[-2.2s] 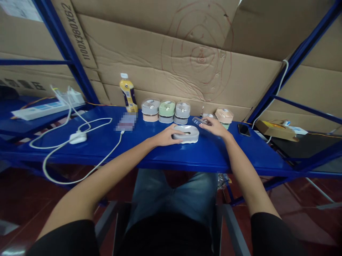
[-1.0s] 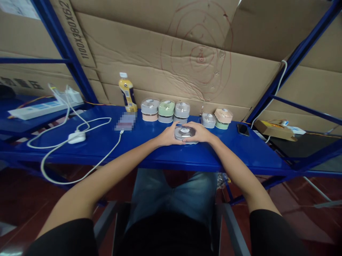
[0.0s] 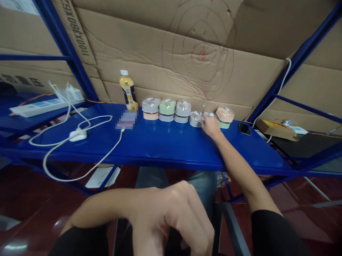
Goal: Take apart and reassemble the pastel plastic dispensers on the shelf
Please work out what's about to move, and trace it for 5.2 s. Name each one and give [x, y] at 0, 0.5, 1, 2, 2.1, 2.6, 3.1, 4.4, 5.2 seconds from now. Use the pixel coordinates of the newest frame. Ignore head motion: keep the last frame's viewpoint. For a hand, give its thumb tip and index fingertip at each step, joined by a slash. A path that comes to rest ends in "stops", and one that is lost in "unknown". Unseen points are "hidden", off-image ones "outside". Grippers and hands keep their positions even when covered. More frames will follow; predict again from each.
grey plastic dispenser: [183, 108] [181, 108] [188, 104] [186, 131] [186, 133] [184, 127] [183, 129] [186, 127] [210, 112]
right hand: [200, 120]/[200, 117] [189, 116]/[184, 105] [192, 111]/[193, 99] [184, 138]/[184, 123] [188, 133]/[188, 121] [198, 125]/[198, 119] [195, 128]/[195, 115] [189, 138]/[185, 119] [203, 112]/[215, 108]

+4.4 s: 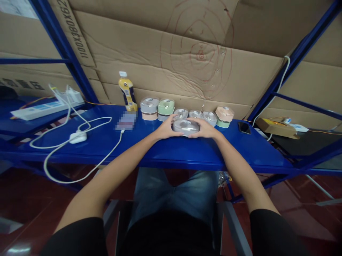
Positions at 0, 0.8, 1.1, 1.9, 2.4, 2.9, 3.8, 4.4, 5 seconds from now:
grey plastic dispenser: [185, 127] [209, 111] [209, 111] [212, 111] stops
grey plastic dispenser: [181, 114] [180, 121] [178, 123] [184, 131] [184, 128] [184, 130] [187, 133] [185, 132] [183, 121]
left hand: [183, 135]/[179, 114] [185, 128]/[181, 120] [182, 131]/[179, 121] [181, 141]/[181, 120] [180, 131]/[180, 129] [183, 135]/[181, 120] [185, 145]/[187, 123] [183, 142]/[182, 124] [181, 128]/[182, 121]
right hand: [188, 137]/[184, 119] [202, 112]/[214, 108] [206, 113]/[211, 109] [182, 135]/[182, 122] [199, 124]/[199, 117] [195, 128]/[195, 115] [185, 141]/[181, 126] [186, 140]/[182, 125] [194, 126]/[194, 126]

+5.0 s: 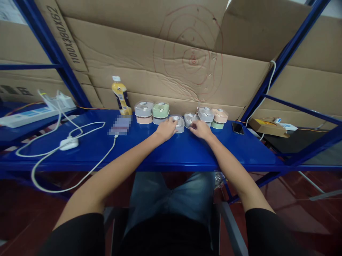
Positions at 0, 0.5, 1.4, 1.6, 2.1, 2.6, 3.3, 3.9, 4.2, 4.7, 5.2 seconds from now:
green plastic dispenser: [160, 110] [162, 110] [178, 123] [182, 135] [181, 137] [179, 132] [178, 134] [180, 137] [180, 138] [186, 110] [191, 111]
left hand: [177, 130]/[177, 124] [171, 117]/[172, 107] [168, 130]/[178, 119] [173, 139]/[185, 131] [179, 147]/[179, 124] [176, 137]/[176, 136] [180, 146]/[176, 122] [180, 151]/[181, 124] [179, 150]/[180, 126] [189, 116]/[178, 106] [194, 108]/[186, 107]
right hand: [190, 128]/[190, 128] [185, 131]/[186, 129] [184, 125]/[186, 117] [181, 140]/[178, 122] [180, 137]/[180, 125] [191, 123]/[193, 120] [177, 143]/[173, 128] [177, 146]/[173, 130] [176, 147]/[172, 130] [214, 105]/[205, 112] [211, 106]/[205, 115]

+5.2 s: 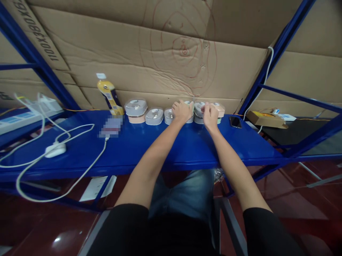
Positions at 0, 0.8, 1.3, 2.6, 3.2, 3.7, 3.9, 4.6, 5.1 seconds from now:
grey plastic dispenser: [154, 117] [169, 133] [176, 136] [174, 132] [176, 132] [164, 107] [169, 109] stops
left hand: [189, 104]/[180, 102] [170, 141]/[170, 131] [176, 146]/[174, 125] [177, 143]/[172, 119] [177, 144]/[175, 124] [169, 115]/[155, 103] [176, 112]/[163, 105] [175, 119]/[163, 101] [147, 112]/[131, 102]
right hand: [206, 101]/[200, 111] [175, 132]/[176, 121] [182, 132]/[181, 121] [175, 142]/[170, 124] [179, 142]/[174, 123] [192, 109]/[192, 113] [193, 111]/[194, 117] stops

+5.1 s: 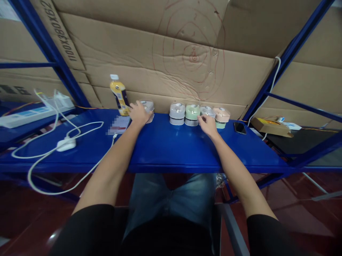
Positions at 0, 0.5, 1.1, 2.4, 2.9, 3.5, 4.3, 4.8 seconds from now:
grey plastic dispenser: [145, 108] [179, 129] [183, 136] [181, 135] [180, 135] [160, 124] [162, 117] [162, 117]
peach plastic dispenser: [149, 119] [149, 119] [149, 119] [149, 119] [149, 119] [149, 119] [141, 119] [174, 138]
left hand: [154, 113]/[140, 102] [174, 139]/[176, 118] [179, 145]/[184, 137] [183, 147]/[180, 126] [181, 146]/[180, 127] [162, 131]/[157, 123] [153, 129]/[147, 118] [178, 148]/[177, 128]
right hand: [197, 116]/[198, 122] [179, 141]/[180, 116] [192, 125]/[195, 117] [179, 144]/[175, 128] [178, 146]/[175, 127] [177, 136]/[178, 125] [177, 137]/[178, 129] [174, 151]/[170, 128]

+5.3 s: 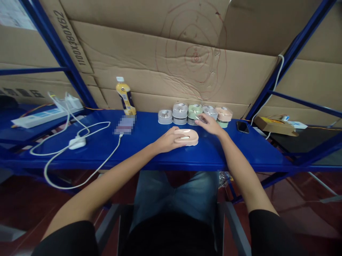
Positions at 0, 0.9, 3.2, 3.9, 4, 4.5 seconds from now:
peach plastic dispenser: [186, 137] [185, 132] [148, 109] stops
peach plastic dispenser: [224, 114] [224, 114] [224, 114] [209, 110] [216, 105] [181, 132]
left hand: [186, 145]/[187, 134] [186, 141]/[178, 120] [145, 107]/[140, 103] [148, 104]/[134, 98] [156, 102]/[144, 94] [178, 142]/[178, 124]
right hand: [193, 122]/[194, 118] [186, 138]/[183, 122] [210, 112]/[213, 111] [205, 115]/[213, 105] [210, 109]/[220, 100] [188, 144]/[181, 126]

